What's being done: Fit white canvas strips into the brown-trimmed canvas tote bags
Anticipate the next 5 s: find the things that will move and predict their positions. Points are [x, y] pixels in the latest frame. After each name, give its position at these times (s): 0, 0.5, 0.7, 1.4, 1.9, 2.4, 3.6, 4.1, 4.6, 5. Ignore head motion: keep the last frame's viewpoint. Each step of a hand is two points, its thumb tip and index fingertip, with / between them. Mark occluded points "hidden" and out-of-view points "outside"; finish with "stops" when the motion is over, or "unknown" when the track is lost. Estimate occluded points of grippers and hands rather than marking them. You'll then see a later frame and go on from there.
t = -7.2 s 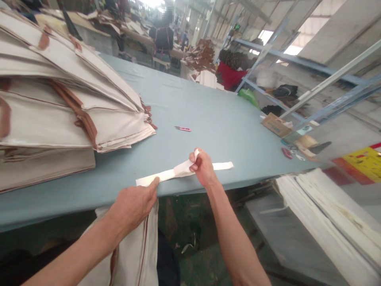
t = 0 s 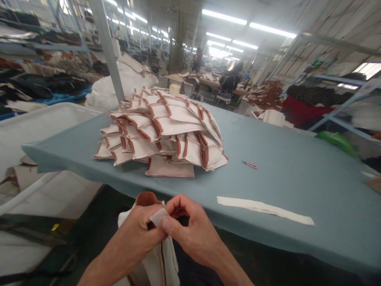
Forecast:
brown-trimmed canvas tote bag: [154, 261] [154, 261] [154, 261] [152, 257] [146, 257] [141, 246] [145, 255] [139, 257] [140, 254] [141, 255]
white canvas strip: [159, 217] [166, 209] [164, 211] [167, 236] [161, 240] [157, 250] [160, 252] [154, 247] stops
left hand: [168, 224]/[156, 236] [175, 218]/[159, 234] [174, 218]/[167, 233] [147, 207]/[139, 240] [141, 218]/[133, 248] [147, 249]/[144, 260] [154, 226]/[153, 252] [154, 230]/[148, 256] stops
right hand: [161, 221]/[167, 220] [166, 208]/[172, 215] [165, 213]/[169, 218] [178, 235]/[172, 244] [165, 235]/[163, 242] [161, 247]/[161, 257] [163, 248]/[173, 262] [154, 240]/[163, 250] [154, 238]/[162, 247] [155, 239]/[163, 247]

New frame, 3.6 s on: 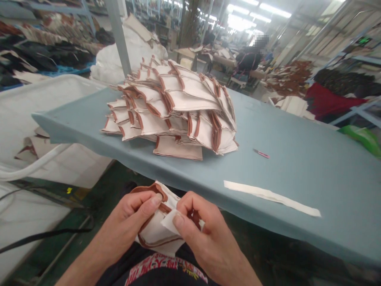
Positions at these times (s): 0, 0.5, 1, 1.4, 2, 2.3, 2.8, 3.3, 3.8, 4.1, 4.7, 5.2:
brown-trimmed canvas tote bag: [156, 224] [149, 224] [150, 222] [151, 223] [153, 220] [156, 216] [148, 209] [141, 217] [158, 213] [163, 217] [160, 221] [155, 226]
white canvas strip: [171, 222] [163, 218] [161, 216] [161, 216] [162, 216] [164, 216] [158, 222] [157, 231] [158, 229] [168, 253] [171, 265] [165, 267]
left hand: [165, 198]/[161, 222] [164, 202]/[157, 224] [162, 199]/[156, 223] [164, 201]/[154, 224] [156, 199]/[157, 221] [164, 213]/[164, 221] [156, 216]/[157, 229] [156, 223]/[155, 233] [161, 221]/[158, 231] [164, 232]/[156, 244] [157, 242]/[148, 258] [152, 243]/[139, 260]
right hand: [174, 219]/[183, 233] [163, 211]/[171, 221] [163, 210]/[170, 218] [163, 211]/[172, 218] [158, 210]/[169, 212] [160, 212]/[171, 212] [154, 221]/[168, 220] [154, 223]/[169, 228] [163, 229]/[166, 238] [171, 222]/[173, 231] [160, 235]/[158, 239] [159, 228]/[167, 246]

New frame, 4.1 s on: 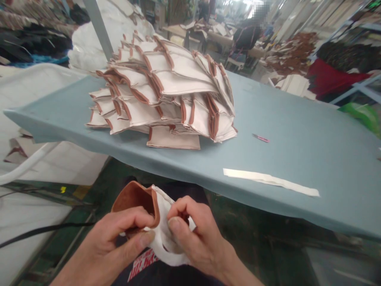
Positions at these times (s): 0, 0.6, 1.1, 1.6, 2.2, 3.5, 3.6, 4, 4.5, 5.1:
brown-trimmed canvas tote bag: [156, 216] [152, 221] [148, 226] [145, 235] [151, 235] [146, 230] [147, 229] [145, 214] [146, 221] [141, 224]
white canvas strip: [164, 253] [167, 266] [162, 267] [157, 282] [162, 278] [155, 263] [155, 264] [152, 228] [158, 254] [156, 247]
left hand: [158, 231]/[151, 243] [152, 241]/[144, 258] [147, 242]/[134, 260] [138, 255]/[133, 264] [137, 258]/[127, 267] [146, 252]/[147, 264] [147, 250]/[145, 265] [142, 229]/[143, 228] [143, 240]/[140, 257] [148, 241]/[153, 251]
right hand: [165, 220]/[169, 228] [151, 239]/[151, 241] [151, 229]/[162, 245] [152, 238]/[132, 239] [151, 239]/[155, 252] [154, 245]/[158, 242] [150, 245]/[156, 242] [151, 251]/[159, 238] [146, 238]/[145, 240] [150, 237]/[163, 246]

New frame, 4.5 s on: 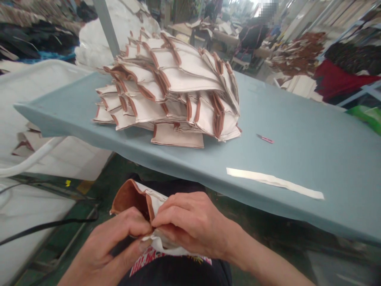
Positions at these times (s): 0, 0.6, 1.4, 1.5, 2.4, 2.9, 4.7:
brown-trimmed canvas tote bag: [152, 214] [147, 217] [147, 222] [143, 232] [148, 233] [147, 240] [149, 241]
white canvas strip: [164, 247] [162, 240] [171, 246] [182, 257] [149, 240] [155, 253] [154, 250]
left hand: [149, 234]/[145, 249] [154, 235]/[158, 244] [159, 225]/[159, 236] [171, 244]/[169, 257] [149, 227]/[146, 237] [136, 219]/[134, 236] [146, 221]/[130, 245]
right hand: [153, 230]/[151, 233] [157, 230]/[168, 240] [158, 205]/[164, 215] [161, 184]/[164, 194] [147, 244]/[134, 213] [145, 228]/[152, 226] [154, 231]/[154, 227]

